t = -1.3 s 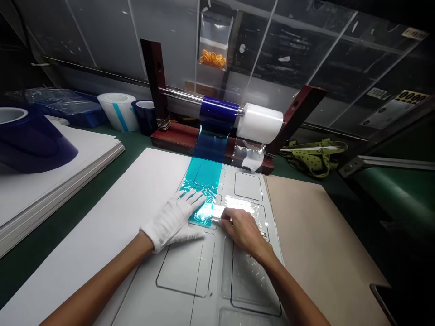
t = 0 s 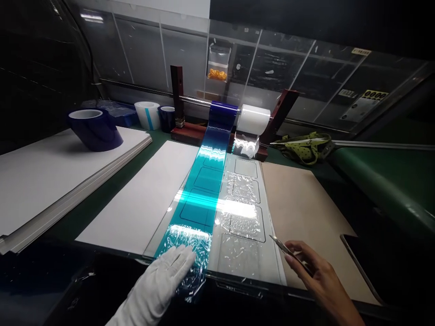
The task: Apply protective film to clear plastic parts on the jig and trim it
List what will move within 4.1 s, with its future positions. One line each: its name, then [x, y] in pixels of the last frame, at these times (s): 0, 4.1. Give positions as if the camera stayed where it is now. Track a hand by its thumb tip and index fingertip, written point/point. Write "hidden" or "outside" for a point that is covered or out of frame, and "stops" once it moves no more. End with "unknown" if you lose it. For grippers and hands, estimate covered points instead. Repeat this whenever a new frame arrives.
left hand: [171, 274]/[195, 257] [196, 181]/[190, 169]

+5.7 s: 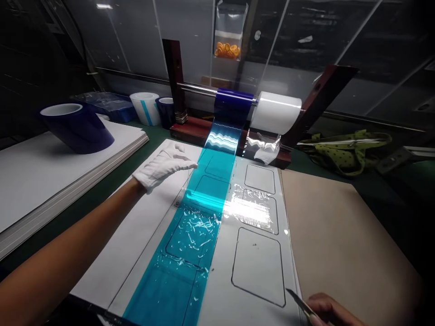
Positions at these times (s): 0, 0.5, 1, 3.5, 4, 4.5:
craft knife: hidden hidden [221, 284] [226, 242] [206, 203] [234, 212]
clear plastic panel: [167, 294] [167, 294] [167, 294] [96, 246] stops
left hand: [196, 163]/[195, 163] [196, 159]/[192, 148] unknown

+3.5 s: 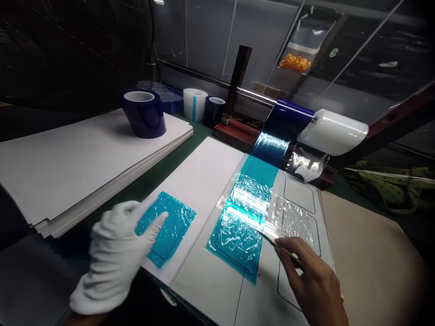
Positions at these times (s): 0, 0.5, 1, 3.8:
craft knife: [289, 253] [255, 208] [283, 224] [356, 290]
left hand: [169, 216]/[156, 201] [228, 216]/[227, 202] [231, 217]/[228, 202] unknown
right hand: [277, 249]/[273, 246] [243, 201]/[241, 207] [270, 217]/[266, 222] [353, 287]/[344, 286]

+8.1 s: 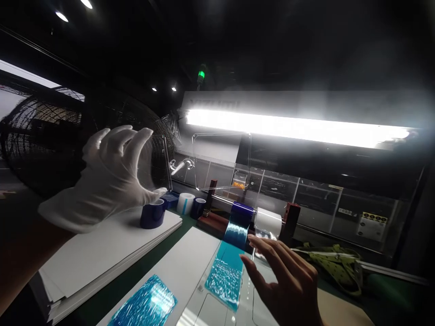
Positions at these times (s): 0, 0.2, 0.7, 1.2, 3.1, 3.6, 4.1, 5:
clear plastic panel: [139, 163] [147, 174] [198, 249] [223, 290] hidden hidden outside outside
clear plastic panel: [221, 165] [225, 185] [248, 271] [277, 316] outside stops
left hand: [167, 183]/[148, 131] [170, 190]/[157, 140] [199, 265]/[211, 217] outside/[232, 251] unknown
right hand: [246, 253]/[248, 241] [259, 252]/[262, 239] [269, 310]/[281, 244] outside/[278, 271] outside/[322, 307] outside unknown

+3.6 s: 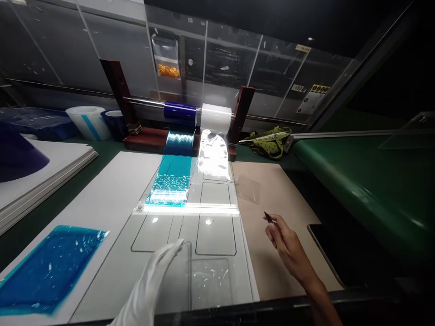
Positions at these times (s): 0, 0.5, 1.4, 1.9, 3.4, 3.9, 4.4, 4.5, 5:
craft knife: [273, 222] [274, 251] outside [286, 249] [245, 222] [245, 222] [245, 222] [245, 222] [268, 243]
clear plastic panel: hidden outside outside outside [212, 232] [212, 231] [207, 234] stops
clear plastic panel: [248, 189] [248, 189] [248, 189] [248, 189] [248, 189] [248, 189] [248, 185] [250, 189] [220, 262]

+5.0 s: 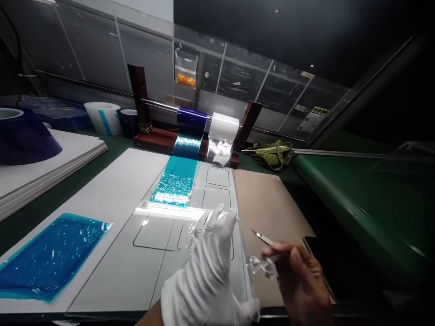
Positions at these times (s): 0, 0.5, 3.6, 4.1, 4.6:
craft knife: [272, 244] [285, 258] [260, 308] [265, 312] [281, 314]
clear plastic panel: [221, 263] [210, 269] [214, 299] [224, 306] [243, 309]
left hand: [251, 300]/[226, 216] [234, 293]/[227, 227] [214, 280]/[232, 244] [222, 283]/[244, 254] [256, 310]/[272, 256]
right hand: [294, 252]/[275, 250] [253, 259]/[243, 267] outside/[240, 314] outside outside

